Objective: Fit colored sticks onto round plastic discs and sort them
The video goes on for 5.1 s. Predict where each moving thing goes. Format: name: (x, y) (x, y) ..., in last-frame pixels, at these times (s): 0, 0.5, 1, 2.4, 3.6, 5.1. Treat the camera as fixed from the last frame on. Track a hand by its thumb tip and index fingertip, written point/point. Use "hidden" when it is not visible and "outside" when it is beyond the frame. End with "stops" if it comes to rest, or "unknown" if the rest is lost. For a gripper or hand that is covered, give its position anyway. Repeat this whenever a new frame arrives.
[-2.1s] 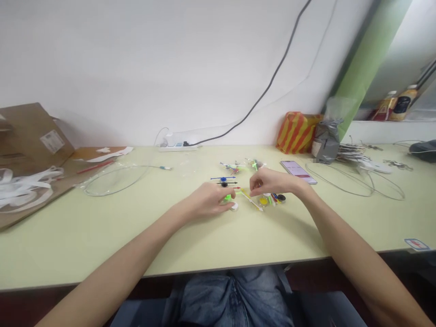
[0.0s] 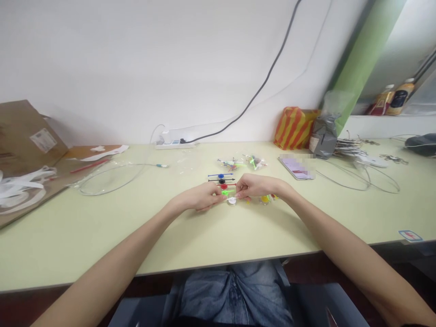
white plastic disc: (232, 201) (232, 201) (232, 201) (241, 176) stops
white arrow stick: hidden (230, 198) (229, 199) (238, 176) stops
left hand: (231, 199)/(213, 205) (228, 203)/(212, 207) (224, 210)/(210, 210) (228, 191)/(236, 181) (225, 194)/(231, 180) unknown
right hand: (236, 199)/(244, 202) (237, 201)/(243, 203) (233, 203)/(243, 206) (243, 173)/(247, 174) (258, 202)/(258, 201) (239, 205)/(244, 206)

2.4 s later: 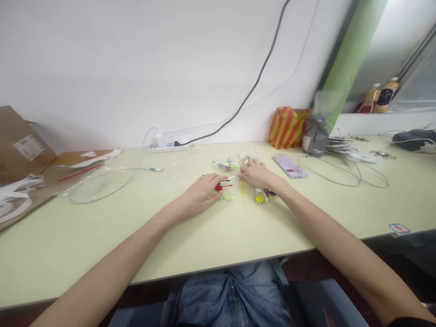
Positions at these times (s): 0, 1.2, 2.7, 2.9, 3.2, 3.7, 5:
yellow arrow stick: (243, 194) (243, 194) (243, 194) (243, 194) (246, 203) (247, 195) (241, 183)
yellow plastic disc: (260, 198) (252, 201) hidden (238, 195) stops
right hand: (238, 175)/(242, 175) (253, 203)/(254, 202) (236, 207)/(241, 207) (242, 187)/(244, 190) (244, 188)/(242, 192) (245, 189)/(243, 191) (242, 172)/(241, 177)

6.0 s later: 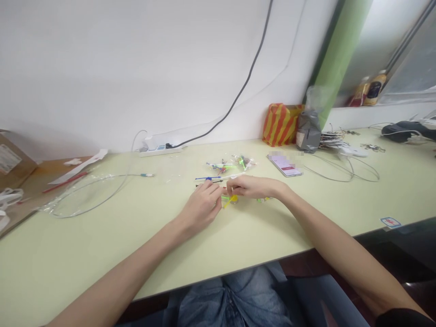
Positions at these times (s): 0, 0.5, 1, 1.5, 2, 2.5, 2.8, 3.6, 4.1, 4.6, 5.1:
clear plastic bag: (172, 169) (172, 169) (172, 169) (172, 169) (172, 169) (172, 169) (170, 170) (165, 167) (172, 168) (193, 165) (188, 163)
left hand: (219, 197)/(228, 197) (222, 206)/(228, 202) (223, 210)/(233, 199) (222, 207)/(233, 202) (218, 207)/(229, 208) (179, 175)/(186, 167) (181, 180)/(185, 168) (169, 167)/(175, 166) (162, 157)/(160, 160) (168, 159)/(168, 164) (166, 164)/(167, 167)
right hand: (234, 194)/(233, 198) (234, 195)/(234, 197) (236, 194)/(239, 195) (235, 196)/(242, 194) (235, 201)/(236, 199) (238, 204)/(238, 203) (239, 204)/(237, 202) (230, 198)/(225, 184) (219, 179)/(212, 178) (212, 189)/(204, 187) (216, 185)/(207, 178)

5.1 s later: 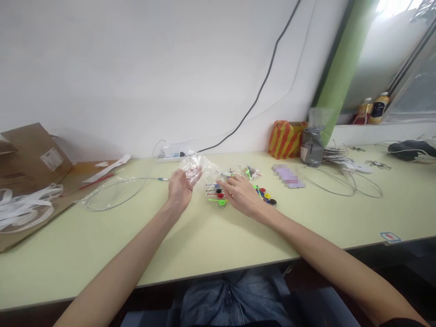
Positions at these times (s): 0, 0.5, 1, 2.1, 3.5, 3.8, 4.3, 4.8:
clear plastic bag: (202, 170) (201, 172) (203, 171) (209, 180) (211, 178) (204, 174) (184, 171) (193, 192)
left hand: (184, 170)/(184, 172) (185, 172)/(188, 171) (195, 170)/(195, 172) (207, 183)/(212, 173) (209, 192)/(212, 165) (208, 184)/(199, 158) (183, 167)/(179, 156) (195, 181)/(206, 163)
right hand: (225, 190)/(217, 184) (228, 189)/(220, 180) (223, 184)/(219, 184) (211, 197)/(200, 190) (228, 177)/(221, 174) (245, 183)/(240, 181) (244, 174)/(241, 177) (206, 137)/(205, 145)

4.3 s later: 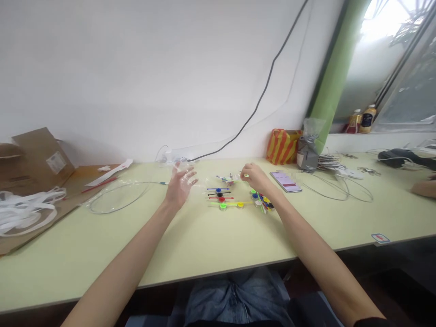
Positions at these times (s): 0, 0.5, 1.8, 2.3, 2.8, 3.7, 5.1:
white plastic disc: hidden (206, 150) (208, 206) (209, 209) (209, 208) (212, 210) (221, 219)
white arrow stick: hidden (205, 151) (208, 208) (209, 211) (209, 210) (212, 211) (221, 220)
yellow arrow stick: (240, 204) (240, 204) (235, 177) (201, 185) (205, 192) (206, 200) (213, 221)
yellow plastic disc: (240, 204) (240, 204) (236, 176) (202, 184) (205, 191) (208, 193) (214, 221)
green disc with arrow stick: (223, 206) (223, 206) (223, 206) (223, 206) (223, 206) (223, 206) (205, 202)
clear plastic bag: (189, 175) (197, 195) (201, 203) (201, 207) (201, 205) (204, 206) (213, 217)
left hand: (188, 171)/(184, 160) (199, 184)/(210, 168) (205, 199)/(217, 177) (206, 202)/(219, 180) (204, 202)/(216, 177) (207, 201)/(217, 180) (211, 204)/(224, 190)
right hand: (245, 179)/(242, 182) (211, 144)/(210, 151) (241, 171)/(243, 174) (206, 175)/(201, 180) (228, 176)/(228, 180) (204, 177)/(201, 181) (204, 186)/(209, 195)

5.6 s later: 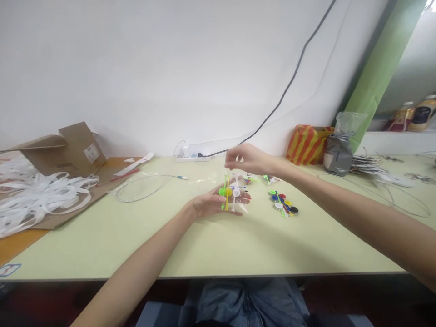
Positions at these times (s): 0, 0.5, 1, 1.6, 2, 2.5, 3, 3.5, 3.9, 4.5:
white plastic disc: (236, 192) (229, 193) (240, 211) (238, 219) (239, 221) (239, 221) (230, 207) (234, 213) stops
white arrow stick: (236, 193) (229, 195) (239, 212) (237, 218) (239, 220) (238, 222) (229, 208) (234, 214) stops
yellow arrow stick: (228, 193) (221, 197) (231, 211) (230, 214) (231, 218) (229, 220) (222, 207) (225, 213) stops
yellow plastic disc: (228, 193) (220, 192) (231, 208) (230, 212) (231, 216) (230, 217) (222, 203) (226, 210) (228, 212) (229, 213)
green disc with arrow stick: (223, 192) (216, 193) (225, 207) (225, 211) (225, 215) (224, 216) (215, 203) (219, 209) stops
red disc with arrow stick: (239, 198) (238, 197) (261, 162) (251, 172) (236, 190) (233, 197) (221, 187) (226, 192) (226, 199) (227, 206)
black disc with arrow stick: (238, 192) (238, 192) (238, 192) hidden hidden hidden (240, 188) (245, 174) (249, 172) (237, 191)
clear plastic bag: (232, 193) (226, 188) (234, 205) (233, 212) (234, 215) (234, 219) (225, 204) (229, 208) (230, 211) (231, 212)
left hand: (228, 202)/(243, 182) (226, 194)/(232, 174) (235, 212)/(246, 195) (236, 215)/(249, 197) (237, 216)/(250, 199) (240, 208)/(249, 202) (229, 194)/(239, 184) (234, 197)/(244, 192) (236, 199)/(245, 194) (236, 194)/(245, 194)
right hand: (226, 168)/(229, 171) (243, 196)/(252, 202) (267, 160)/(268, 168) (256, 160)/(257, 168) (238, 178)/(240, 185) (235, 181)/(235, 191) (243, 188)/(242, 190) (253, 172)/(254, 174) (258, 162)/(257, 168) (241, 180)/(241, 182)

